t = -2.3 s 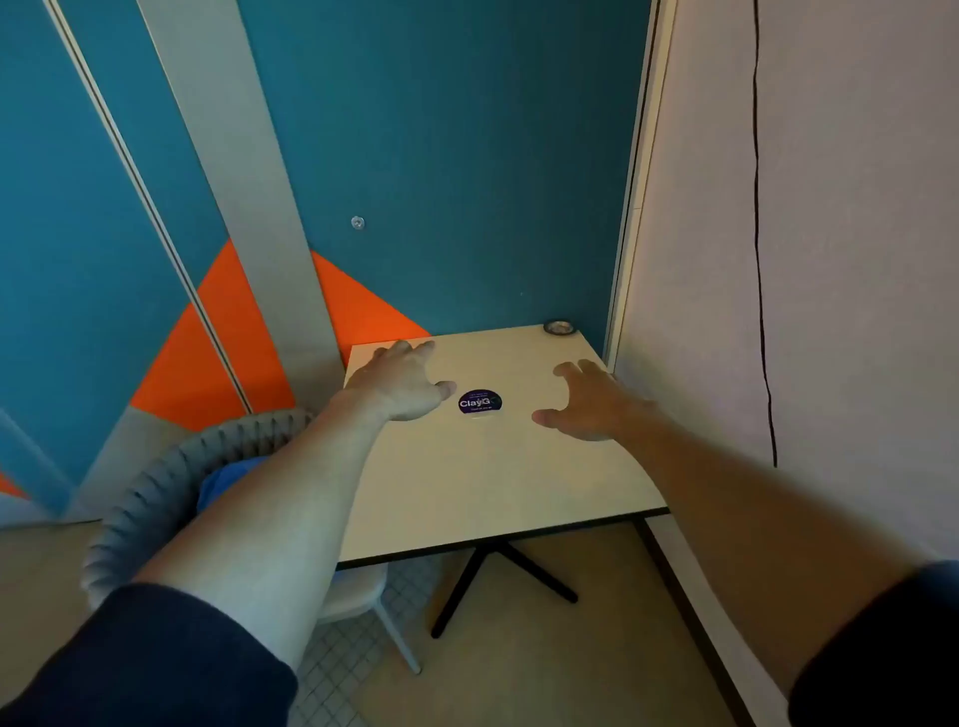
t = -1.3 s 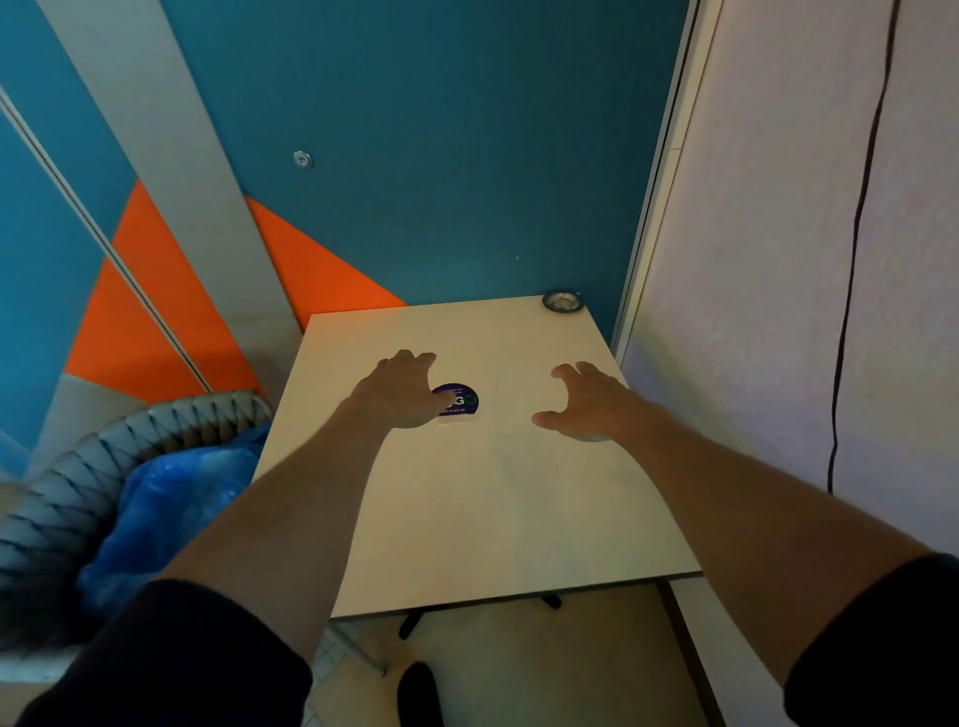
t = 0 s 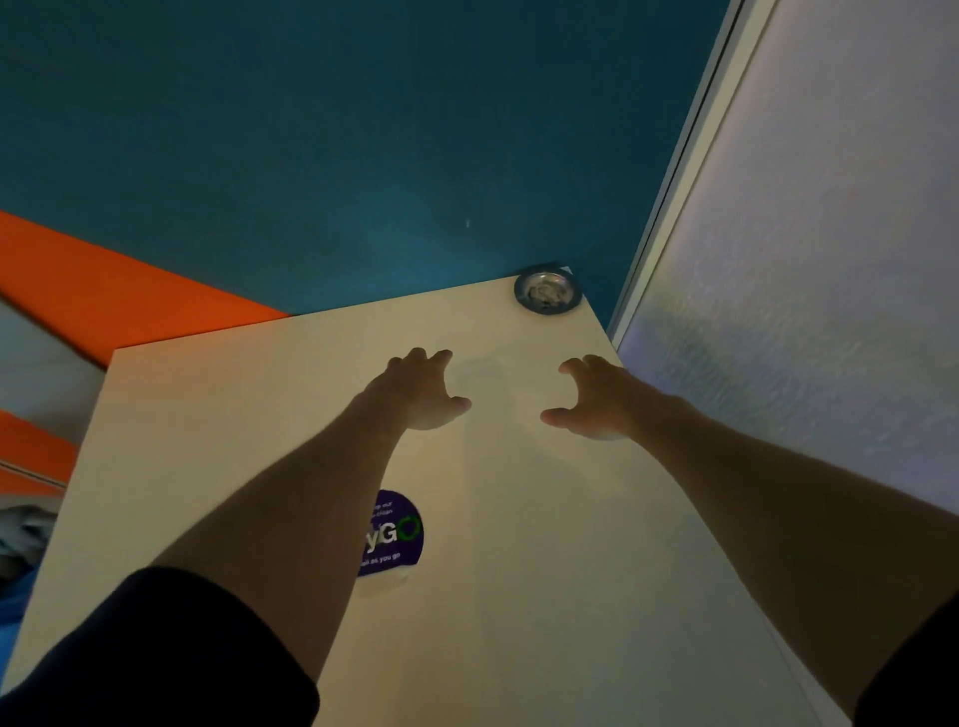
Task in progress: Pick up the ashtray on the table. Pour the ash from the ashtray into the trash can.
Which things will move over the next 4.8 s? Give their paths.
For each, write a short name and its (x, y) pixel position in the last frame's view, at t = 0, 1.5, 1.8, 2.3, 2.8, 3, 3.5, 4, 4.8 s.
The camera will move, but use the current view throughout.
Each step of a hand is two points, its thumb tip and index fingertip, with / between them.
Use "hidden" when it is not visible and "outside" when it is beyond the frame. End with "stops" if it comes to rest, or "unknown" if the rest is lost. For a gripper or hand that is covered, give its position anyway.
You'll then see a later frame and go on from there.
round metal ashtray: (547, 291) (546, 289) (549, 289) (551, 263) (515, 210) (486, 198) (312, 234) outside outside
left hand: (469, 400)/(446, 348) (508, 390)/(512, 321) (507, 390)/(512, 318) (500, 271)/(482, 265) (464, 217)/(472, 217) (432, 208)/(445, 203) (242, 245)/(262, 241) outside outside
right hand: (537, 415)/(561, 368) (566, 295)/(569, 302) (570, 300)/(571, 300) (578, 275)/(575, 272) (559, 219)/(550, 214) (538, 206)/(527, 202) (391, 238)/(377, 235) (93, 359)/(64, 359) outside

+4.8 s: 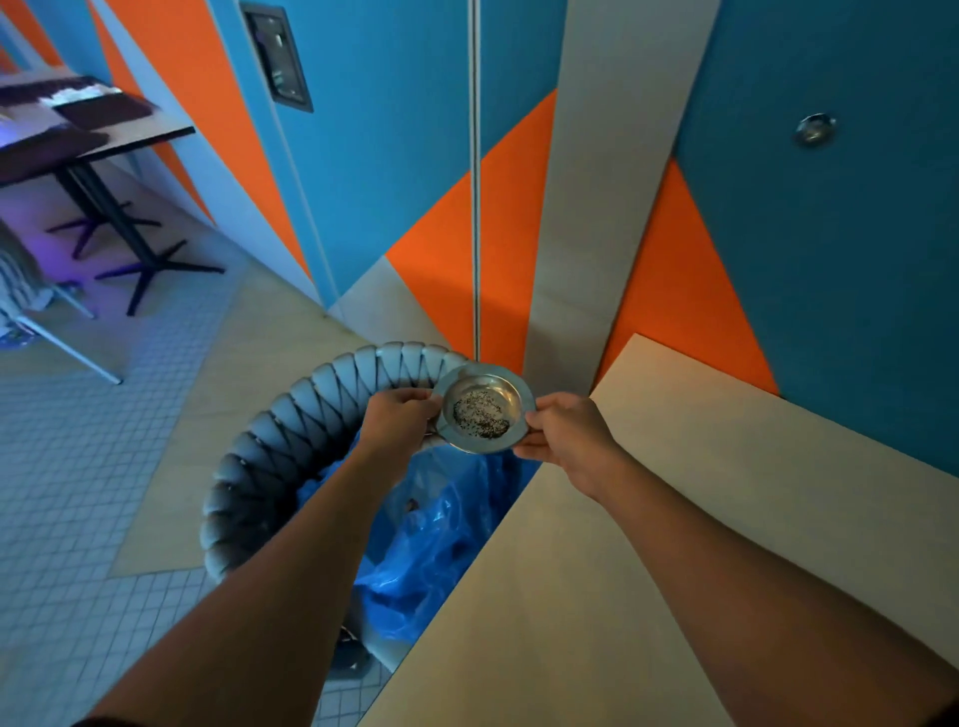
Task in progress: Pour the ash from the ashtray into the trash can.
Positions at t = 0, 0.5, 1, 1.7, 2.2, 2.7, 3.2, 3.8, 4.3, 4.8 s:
round metal ashtray: (482, 408) (420, 451) (401, 464) (373, 462) (375, 458) (381, 454) (387, 457) (391, 463) (391, 463) (394, 456)
left hand: (436, 401)/(447, 404) (380, 447)/(389, 452) (367, 466)/(375, 467) (347, 457)/(349, 459) (353, 459)/(353, 457) (361, 457)/(361, 454) (367, 461)/(368, 459) (374, 469)/(380, 466) stops
right hand: (529, 417)/(523, 411) (459, 453)/(454, 451) (466, 474)/(464, 485) (465, 511)/(472, 517) stops

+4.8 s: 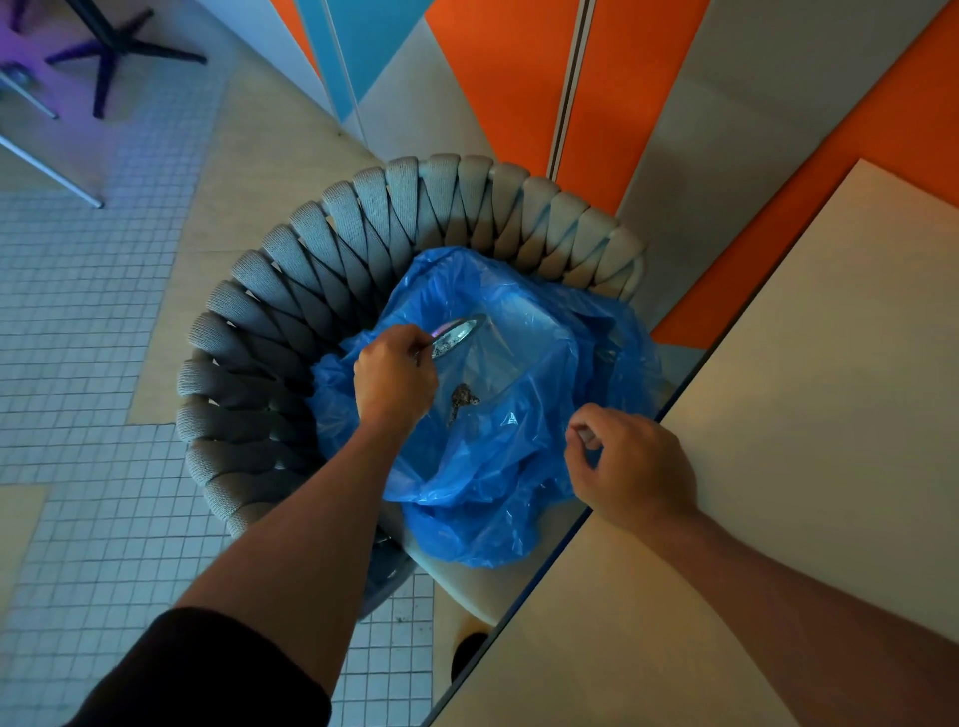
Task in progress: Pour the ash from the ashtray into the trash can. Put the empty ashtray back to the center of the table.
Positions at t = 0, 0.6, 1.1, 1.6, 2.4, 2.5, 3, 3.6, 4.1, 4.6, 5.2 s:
round metal ashtray: (454, 336) (454, 341) (465, 354) (468, 360) (441, 354) (441, 356) (467, 331) (468, 356) (443, 359) (469, 368) (560, 402)
left hand: (426, 348)/(432, 347) (436, 354)/(436, 362) (444, 366)/(446, 366) (444, 374)/(446, 376) (409, 361)/(412, 358) (413, 363)/(416, 361) (442, 360)/(442, 358) (446, 371)/(450, 369) (413, 350)/(416, 357) (434, 379)/(424, 355) (506, 407)/(503, 378)
right hand: (571, 432)/(577, 441) (572, 431)/(577, 441) (569, 434)/(577, 441) (568, 432)/(577, 438) (570, 434)/(576, 439) (568, 432)/(576, 439) (571, 432)/(578, 440) (570, 433)/(577, 442) (571, 431)/(576, 440) (570, 428)/(580, 436) (625, 421)/(631, 414)

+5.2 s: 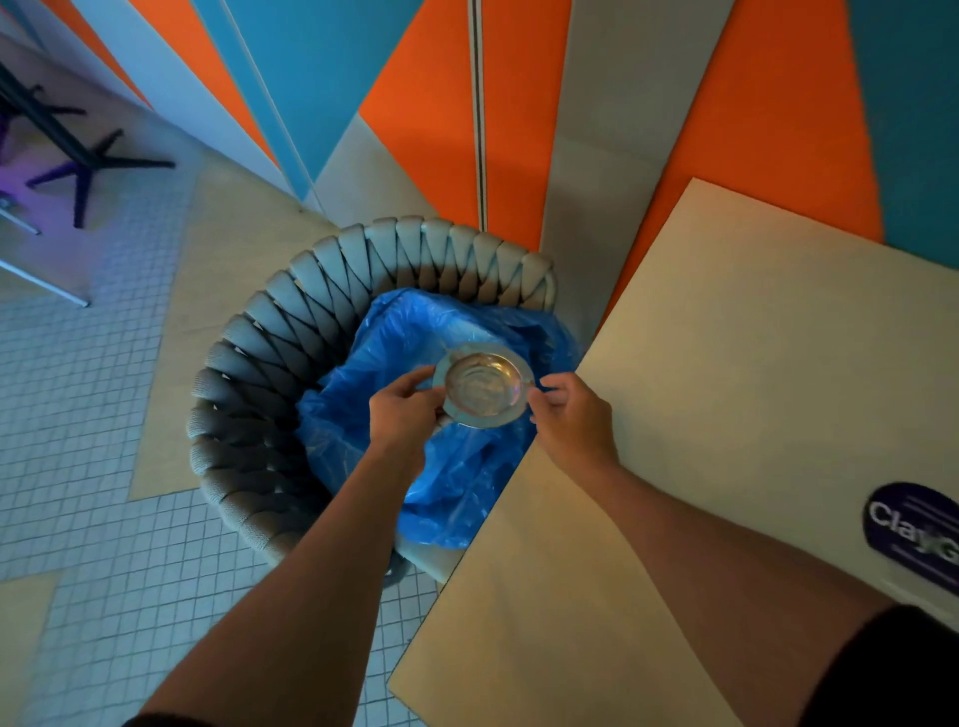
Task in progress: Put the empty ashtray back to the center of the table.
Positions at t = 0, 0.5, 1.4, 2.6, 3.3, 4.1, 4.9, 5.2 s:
round metal ashtray: (484, 385) (600, 454) (877, 700) (913, 720) (912, 725) (906, 720) (917, 699) (925, 654)
left hand: (444, 395)/(440, 376) (553, 466)/(552, 434) (818, 682)/(817, 641) (854, 651)/(853, 652) (888, 640)/(877, 639) (840, 691)/(822, 681) (854, 688)/(848, 672) (863, 642)/(859, 630)
right hand: (530, 390)/(539, 387) (648, 468)/(655, 464) outside outside outside outside outside outside

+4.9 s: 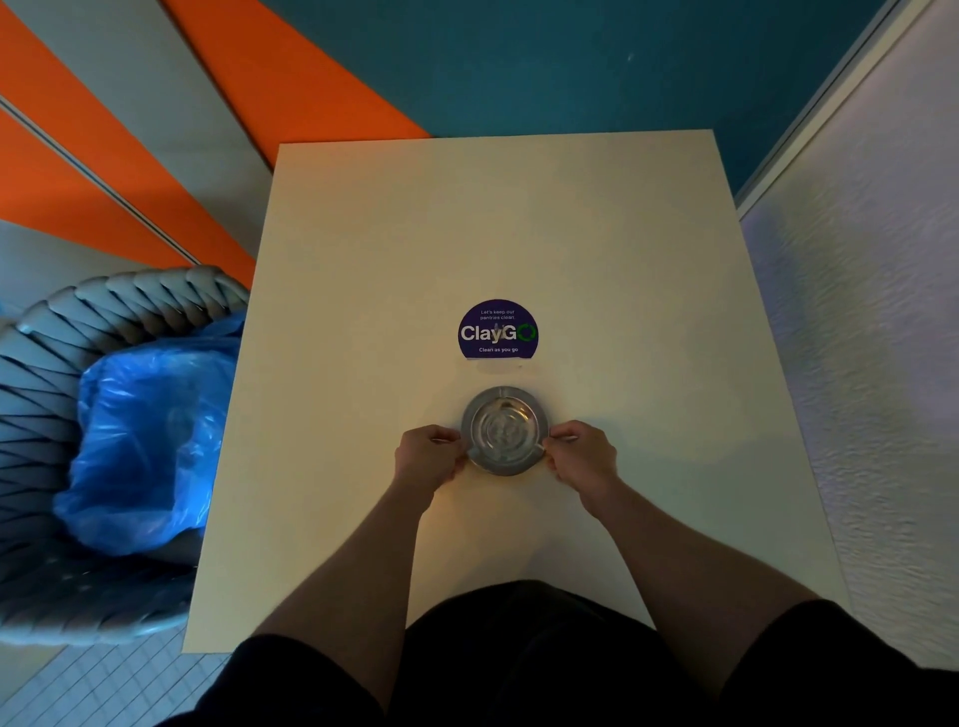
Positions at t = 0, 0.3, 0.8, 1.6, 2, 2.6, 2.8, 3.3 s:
round metal ashtray: (503, 430) (502, 403) (498, 350) (498, 335) stops
left hand: (467, 447)/(461, 441) (465, 418)/(460, 413) (464, 362)/(459, 357) (457, 338)/(460, 334) (457, 338)/(460, 329) (458, 333)/(460, 330) (458, 336)/(461, 330) (455, 326)/(439, 308)
right hand: (543, 441)/(543, 438) (540, 413)/(539, 409) (537, 360)/(534, 356) (533, 338)/(530, 339) (534, 333)/(530, 332) (537, 332)/(532, 334) (538, 335)/(530, 334) (546, 334)/(552, 320)

